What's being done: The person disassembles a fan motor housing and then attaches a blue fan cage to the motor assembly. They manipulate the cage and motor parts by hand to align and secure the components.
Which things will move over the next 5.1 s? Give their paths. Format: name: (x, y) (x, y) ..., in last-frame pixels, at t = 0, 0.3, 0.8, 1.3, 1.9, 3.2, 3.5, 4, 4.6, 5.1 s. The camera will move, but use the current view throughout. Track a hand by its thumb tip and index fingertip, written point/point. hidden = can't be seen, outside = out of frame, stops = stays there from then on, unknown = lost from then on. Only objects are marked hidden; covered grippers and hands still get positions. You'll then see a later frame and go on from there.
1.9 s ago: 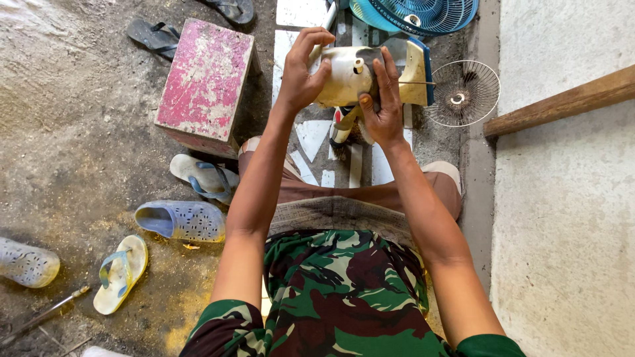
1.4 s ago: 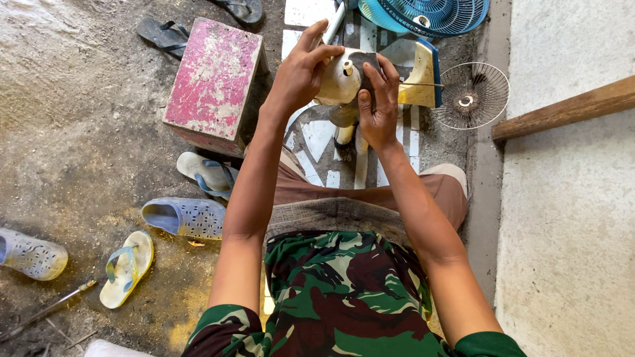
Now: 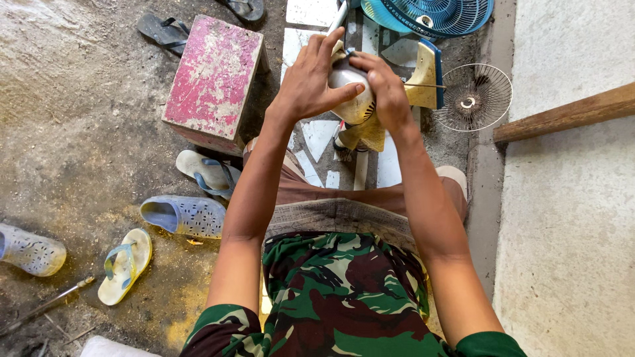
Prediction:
cream fan motor housing with neck: (349, 93) (350, 93) (348, 90) (348, 86) (350, 80) (339, 59) (349, 60) (353, 61) (342, 60) (345, 62)
dirty yellow-brown rag: (365, 129) (366, 130) (368, 127) (366, 131) (360, 121) (342, 103) (346, 99) (345, 111) (341, 112) (345, 124)
left hand: (358, 90)/(338, 30) (356, 90)/(337, 28) (358, 90)/(340, 30) (359, 92)/(338, 39) (362, 68)/(332, 27) (344, 42)/(318, 28) (356, 43)/(327, 29) (360, 45)/(329, 28) (347, 49)/(318, 29) (351, 56)/(321, 31)
right hand: (373, 73)/(354, 59) (369, 65)/(349, 53) (362, 60)/(349, 47) (365, 59)/(353, 49) (385, 73)/(371, 50) (337, 109)/(345, 91) (344, 119)/(338, 98) (345, 114)/(347, 108) (346, 121)/(360, 113) (352, 130)/(354, 122)

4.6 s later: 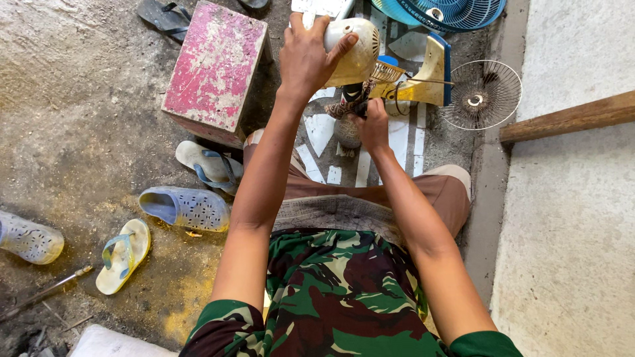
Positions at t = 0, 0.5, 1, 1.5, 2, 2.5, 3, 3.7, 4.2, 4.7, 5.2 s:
cream fan motor housing with neck: (349, 54) (352, 56) (353, 67) (348, 70) (339, 57) (336, 48) (312, 36) (315, 32) (311, 27) (303, 30) (305, 38)
dirty yellow-brown rag: (345, 107) (349, 119) (346, 116) (342, 120) (345, 113) (363, 108) (348, 116) (344, 122) (351, 131) (351, 145) (358, 105)
left hand: (355, 42)/(325, 20) (359, 49)/(328, 22) (361, 65)/(338, 29) (350, 66)/(319, 10) (304, 49)/(287, 25) (371, 90)/(347, 78) (355, 72)/(332, 60) (350, 75)/(340, 53) (339, 70)/(330, 50) (329, 69)/(326, 56) (333, 79)/(327, 67)
right hand: (350, 116)/(365, 108) (356, 126)/(358, 118) (355, 111)/(378, 86) (343, 116)/(363, 94) (345, 112)/(366, 89) (353, 103)/(371, 88) (337, 118)/(362, 87) (355, 111)/(360, 90) (343, 145)/(355, 109) (364, 147)/(357, 119) (374, 97)/(374, 78)

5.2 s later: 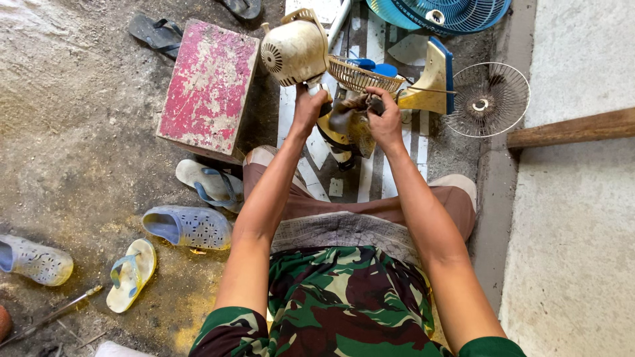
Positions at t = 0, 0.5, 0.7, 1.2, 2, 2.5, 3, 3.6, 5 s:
dirty yellow-brown rag: (353, 117) (346, 107) (344, 105) (343, 109) (340, 106) (350, 99) (366, 104) (384, 109) (390, 114)
blue fan cage: (449, 5) (449, 5) (449, 5) (449, 5) (449, 5) (449, 5) (449, 5) (449, 5) outside
left hand: (327, 93)/(321, 80) (321, 89)/(325, 94) (322, 87)/(325, 92) (316, 85)/(321, 88) (318, 95)/(307, 94) (323, 97)/(298, 82) (347, 104)/(326, 77) (369, 108)/(361, 76) (391, 51)/(390, 28)
right hand: (369, 109)/(367, 90) (350, 113)/(351, 93) (348, 115)/(346, 94) (346, 119)/(341, 101) (336, 109)/(344, 92) (351, 94)/(363, 96) (375, 98)/(377, 82) (389, 92)/(396, 98) (423, 30)/(426, 26)

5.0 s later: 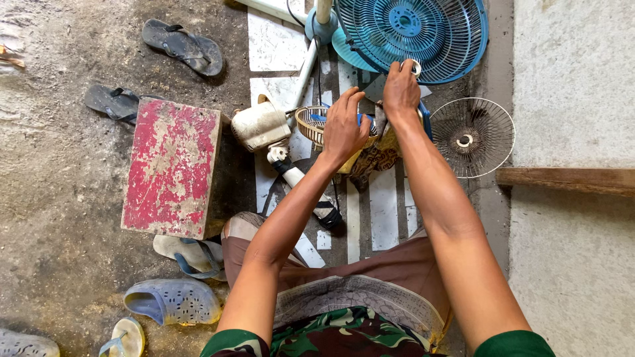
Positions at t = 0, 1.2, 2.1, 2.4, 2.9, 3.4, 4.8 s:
dirty yellow-brown rag: (371, 161) (376, 183) (368, 194) (371, 185) (376, 179) (373, 181) (404, 194)
blue fan cage: (407, 20) (410, 84) (346, 88) (318, 82) (307, 93) (320, 94) (345, 210)
white plastic ring nut: (413, 67) (407, 132) (364, 138) (395, 128) (391, 135) hidden hidden
left hand: (363, 115)/(359, 92) (363, 129)/(334, 114) (300, 150)/(270, 131) (278, 151)/(246, 135) (271, 152)/(238, 138) (281, 156)/(250, 143) (370, 220)/(336, 220)
right hand: (395, 76)/(397, 72) (381, 156)/(374, 139) (355, 141)/(374, 123) (383, 129)/(402, 118) (387, 143)/(403, 131) (380, 147)/(392, 136) (465, 142)/(448, 115)

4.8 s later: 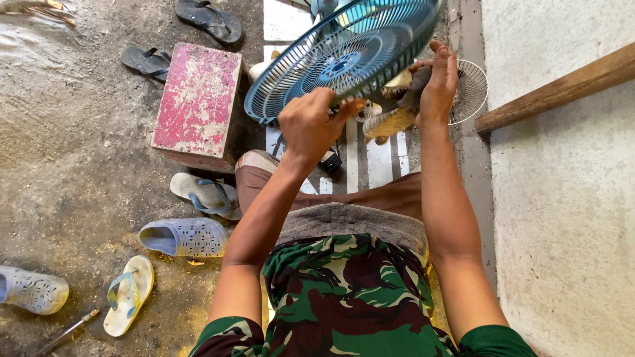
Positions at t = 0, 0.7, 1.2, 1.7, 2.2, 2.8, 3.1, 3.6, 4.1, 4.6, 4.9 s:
dirty yellow-brown rag: (395, 115) (381, 115) (387, 125) (364, 142) (360, 148) (373, 151) (372, 151) (371, 152) (374, 154) stops
blue fan cage: (341, 63) (373, 50) (375, 74) (373, 89) (382, 95) (386, 97) stops
left hand: (363, 104)/(334, 111) (335, 71)/(317, 87) (302, 78)/(312, 91) (309, 93)/(315, 106) (336, 87)/(331, 102) (355, 92)/(352, 94) stops
right hand: (445, 49)/(433, 39) (399, 56)/(422, 28) (389, 85)/(392, 70) (355, 98)/(360, 89) (350, 101)/(355, 96) (369, 106)/(371, 96) (367, 100)/(366, 85) (369, 109)/(372, 99) stops

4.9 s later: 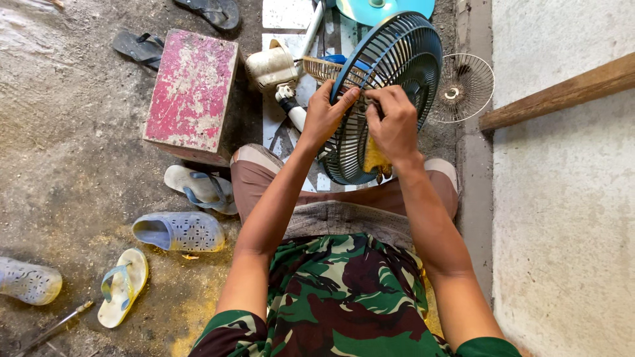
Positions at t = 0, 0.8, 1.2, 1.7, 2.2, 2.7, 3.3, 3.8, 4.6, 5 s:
right hand: (370, 104)/(367, 93) (369, 104)/(365, 99) (383, 99)/(378, 97) (352, 112)/(368, 99) (368, 104)/(371, 92) (368, 108)/(370, 96) (358, 113)/(369, 101) (366, 105)/(372, 100) (371, 104)/(376, 102) (378, 117)/(379, 111)

